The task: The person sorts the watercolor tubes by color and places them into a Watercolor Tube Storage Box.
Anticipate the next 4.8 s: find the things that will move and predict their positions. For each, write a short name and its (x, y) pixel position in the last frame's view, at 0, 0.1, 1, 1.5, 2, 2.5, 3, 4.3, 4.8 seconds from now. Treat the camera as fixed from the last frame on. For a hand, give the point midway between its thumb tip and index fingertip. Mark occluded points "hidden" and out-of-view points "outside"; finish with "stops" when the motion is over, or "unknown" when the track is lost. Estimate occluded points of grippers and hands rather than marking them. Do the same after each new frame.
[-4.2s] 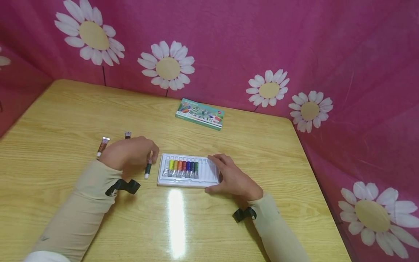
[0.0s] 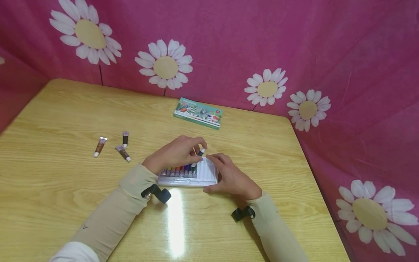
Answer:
dark green paint tube: (200, 155) (200, 155) (201, 162) (200, 164) (200, 170) stops
left hand: (207, 153) (208, 153) (208, 160) (205, 161) (205, 162) (205, 163) (207, 162) (204, 165) (205, 174)

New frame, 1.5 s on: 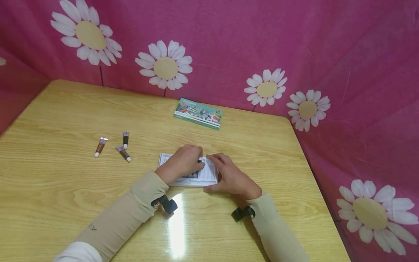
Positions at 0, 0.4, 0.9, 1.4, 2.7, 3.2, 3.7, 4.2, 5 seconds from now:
dark green paint tube: (200, 164) (200, 170) (200, 170) (199, 171) (199, 171) (201, 172) (205, 171) (204, 170) (200, 171)
left hand: (205, 161) (205, 162) (205, 163) (207, 162) (204, 165) (205, 174) (210, 172) (212, 160) (203, 168)

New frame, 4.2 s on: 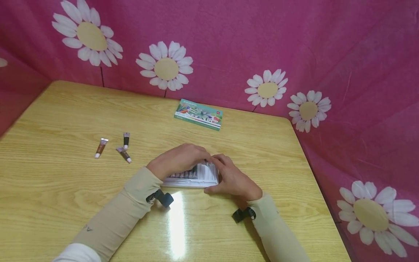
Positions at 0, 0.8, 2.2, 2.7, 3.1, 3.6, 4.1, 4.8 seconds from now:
left hand: (212, 161) (204, 169) (204, 177) (204, 175) (203, 176) (205, 177) (205, 179) (207, 169)

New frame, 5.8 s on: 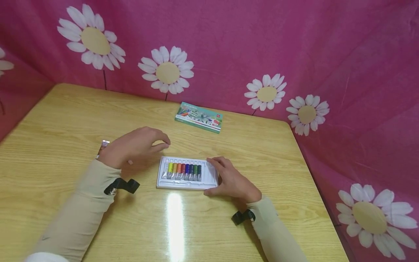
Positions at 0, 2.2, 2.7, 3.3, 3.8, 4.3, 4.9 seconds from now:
reddish-brown paint tube: (103, 147) (103, 147) (104, 149) (104, 151) (109, 152) (110, 151) (145, 144)

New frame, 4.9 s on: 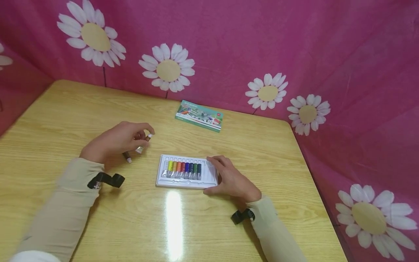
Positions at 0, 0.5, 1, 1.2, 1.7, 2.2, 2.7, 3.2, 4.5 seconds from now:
reddish-brown paint tube: (145, 143) (168, 143) (184, 144) (191, 147) (201, 158) (204, 162) (204, 166) (204, 167) (203, 173)
left hand: (157, 142) (177, 138) (192, 139) (198, 142) (208, 153) (211, 159) (211, 163) (209, 165) (208, 168)

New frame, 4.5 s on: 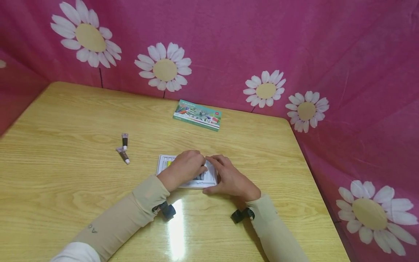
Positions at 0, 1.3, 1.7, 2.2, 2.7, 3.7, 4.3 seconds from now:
left hand: (207, 167) (206, 171) (202, 168) (189, 159) (169, 152) (131, 157) (130, 158)

